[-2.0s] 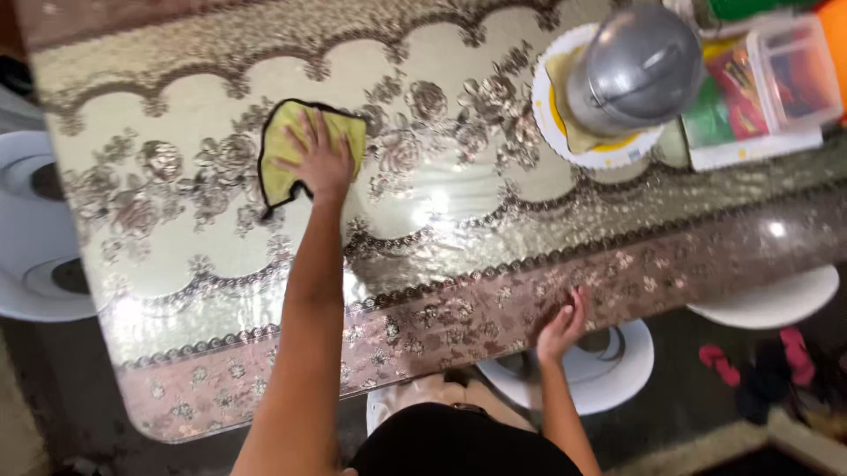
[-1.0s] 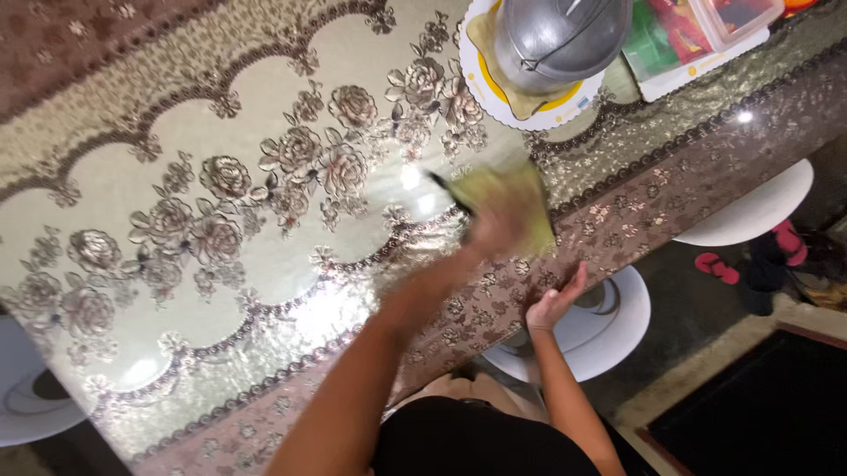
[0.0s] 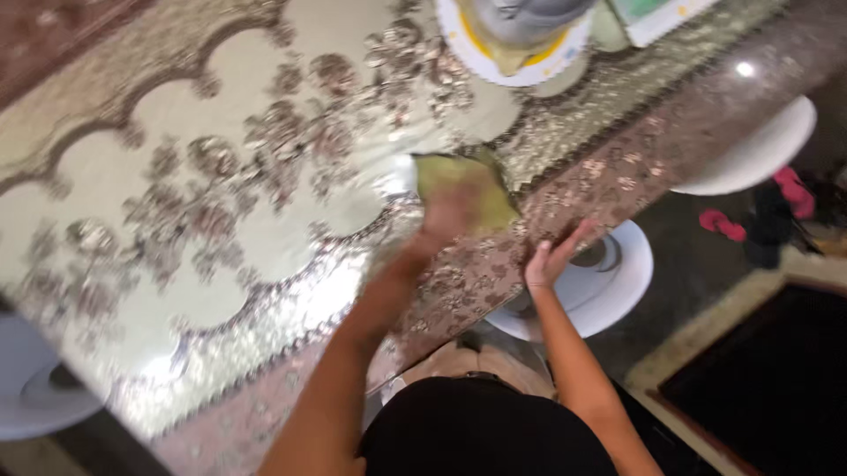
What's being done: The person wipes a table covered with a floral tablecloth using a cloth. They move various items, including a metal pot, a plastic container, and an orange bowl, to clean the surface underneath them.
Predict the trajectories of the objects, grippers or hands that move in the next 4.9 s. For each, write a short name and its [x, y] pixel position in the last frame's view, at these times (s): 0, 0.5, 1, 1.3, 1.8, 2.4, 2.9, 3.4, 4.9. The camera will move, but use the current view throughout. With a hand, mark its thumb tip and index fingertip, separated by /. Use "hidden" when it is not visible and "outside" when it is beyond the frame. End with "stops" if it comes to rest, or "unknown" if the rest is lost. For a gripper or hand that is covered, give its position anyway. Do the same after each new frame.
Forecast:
yellow-green cloth with black trim: [463, 193] [236, 314] [435, 296] [234, 444] [358, 413] outside outside [162, 467] [293, 447]
left hand: [465, 201]/[460, 177] [264, 267]/[239, 263] [436, 272]/[424, 255] [242, 401]/[213, 413] [375, 352]/[354, 340] [285, 434]/[251, 466] [219, 447]/[194, 460] [190, 402]/[154, 411] [306, 380]/[270, 386]
right hand: [547, 242]/[589, 221] [548, 225]/[582, 200] [546, 218]/[570, 191] [541, 215]/[560, 189] [568, 216]/[576, 198] [436, 308]/[433, 292] [396, 326]/[395, 301] [400, 331]/[396, 306] [501, 320]/[509, 298]

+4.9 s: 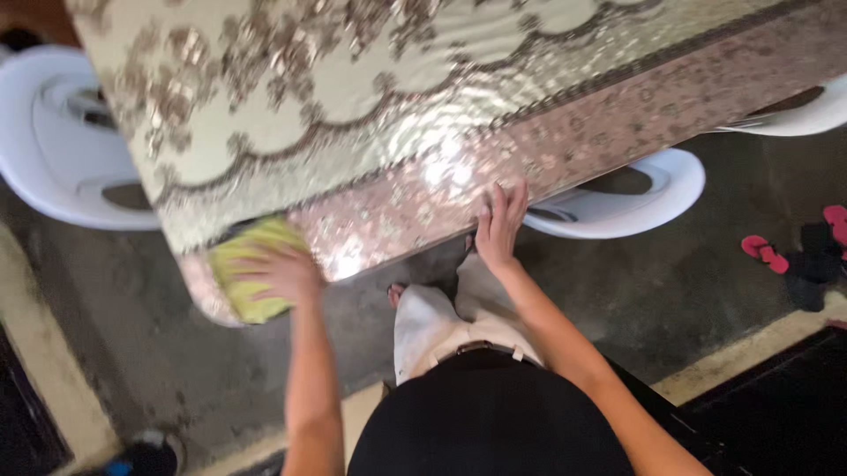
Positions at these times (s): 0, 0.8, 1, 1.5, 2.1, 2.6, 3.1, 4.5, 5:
yellow-green cloth with black trim: [261, 268] [361, 199] [447, 168] [519, 121] [519, 121] [519, 121] [519, 121] [732, 32] outside
left hand: [288, 239]/[254, 236] [380, 183]/[350, 165] [474, 194]/[455, 168] [499, 100]/[496, 67] [484, 17]/outside [419, 46]/[402, 14] [377, 82]/[357, 52] [644, 135]/[649, 95] outside
right hand: [483, 207]/[493, 184] [525, 191]/[546, 170] [502, 168]/[519, 140] [543, 72]/[574, 45] [534, 36]/[572, 4] [473, 73]/[504, 30] [439, 118]/[459, 71] [702, 51]/[691, 31] [686, 55]/[673, 40]

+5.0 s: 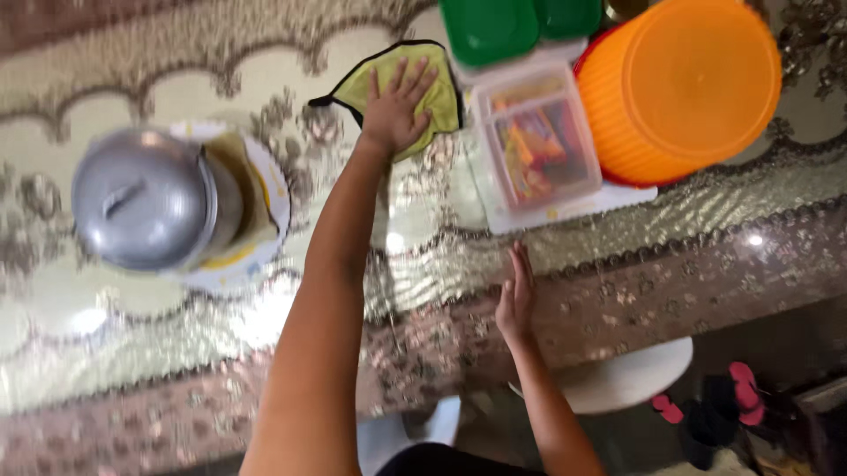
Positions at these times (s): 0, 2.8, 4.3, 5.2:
yellow-green cloth with black trim: [400, 95] [279, 99] [372, 56] [360, 264]
left hand: [427, 111]/[432, 69] [305, 74]/[291, 77] [399, 36]/[387, 53] [378, 266]/[373, 246]
right hand: [510, 281]/[512, 249] [496, 267]/[504, 234] [519, 273]/[521, 235] [521, 273]/[521, 236]

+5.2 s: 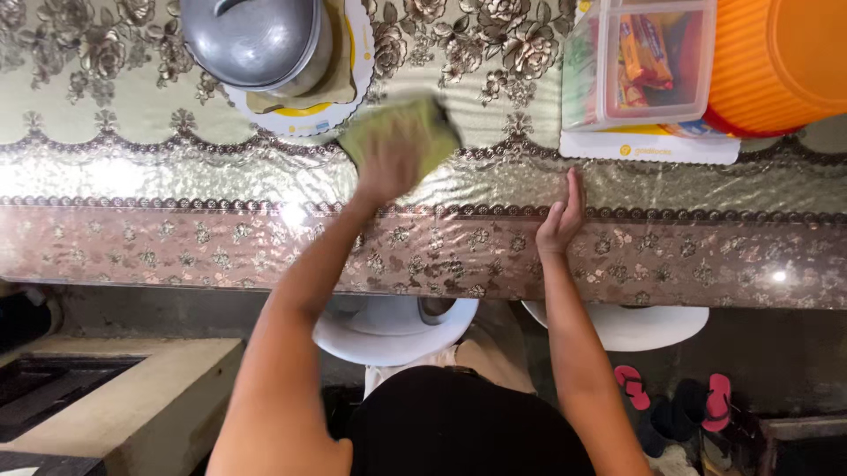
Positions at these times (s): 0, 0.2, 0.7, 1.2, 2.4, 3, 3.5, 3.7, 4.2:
yellow-green cloth with black trim: [400, 140] [350, 244] [457, 237] [734, 234] [704, 299] stops
white board holding an orange bowl, plastic containers and jars: [715, 56] [715, 56] [715, 56] [715, 56] [715, 56] [700, 62] [650, 67] [609, 68] [575, 71]
left hand: [410, 163]/[412, 143] [354, 261]/[370, 240] [464, 253]/[461, 216] [699, 266]/[718, 225] [602, 232]/[594, 236] [570, 167]/[553, 148] [527, 172]/[518, 160] [494, 175]/[485, 162] [465, 182]/[456, 169]
right hand: [559, 203]/[570, 171] [566, 205]/[576, 174] [610, 217]/[599, 182] [782, 247]/[750, 203] [728, 162]/[732, 144] [702, 169]/[720, 136] [661, 174]/[668, 151] [634, 172]/[636, 143] [616, 175]/[622, 135]

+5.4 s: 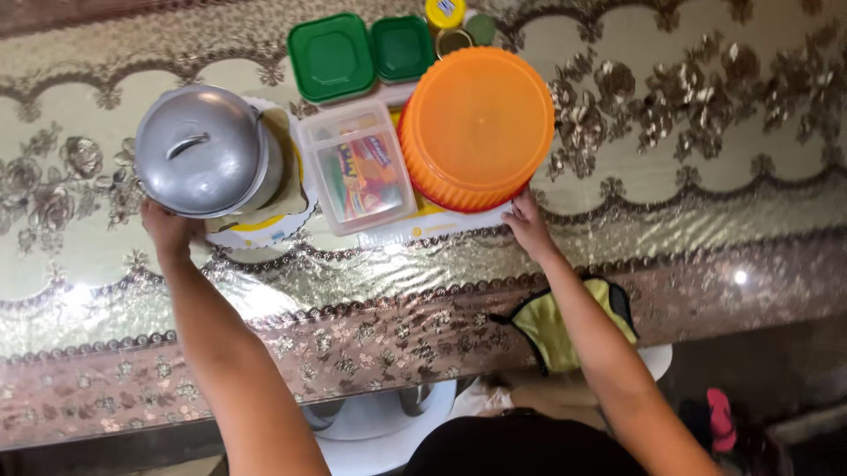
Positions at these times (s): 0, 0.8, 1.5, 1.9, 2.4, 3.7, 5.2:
yellow-green cloth with black trim: [572, 325] [572, 325] [631, 298] [599, 158] [528, 17] [659, 241] [670, 18]
lidded metal pot on a round white board: [208, 155] [224, 143] stops
left hand: [198, 192]/[184, 182] [360, 263]/[334, 249] [627, 296]/[600, 262] [591, 165]/[572, 127] [536, 10]/outside [640, 289]/[653, 272] [667, 33]/outside
right hand: [501, 214]/[519, 173] [552, 209]/[561, 186] [634, 272]/[634, 253] [702, 205]/[707, 184] [690, 212]/[690, 189] [711, 204]/[694, 175] [705, 208]/[688, 190]

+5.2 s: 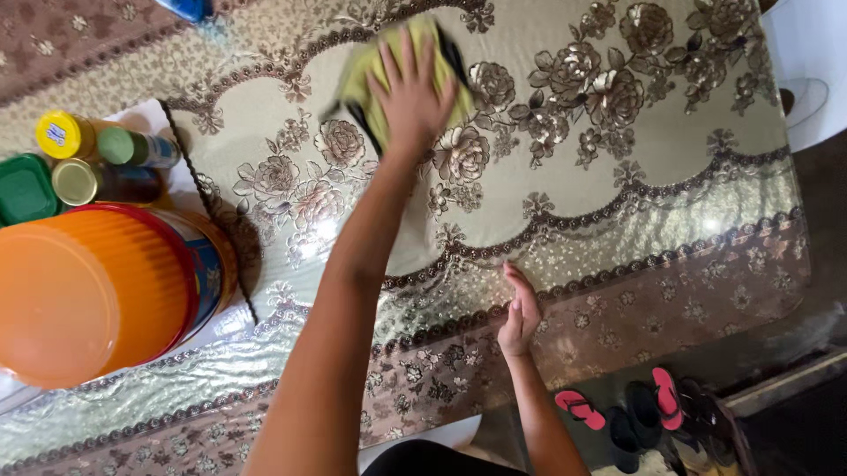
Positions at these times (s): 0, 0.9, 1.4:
yellow-green cloth with black trim: [404, 87] [349, 280] [279, 268]
left hand: [454, 76]/[427, 35] [380, 283]/[356, 256] [312, 267]/[285, 232]
right hand: [519, 299]/[507, 271] [512, 286]/[507, 251] [483, 274]/[484, 247]

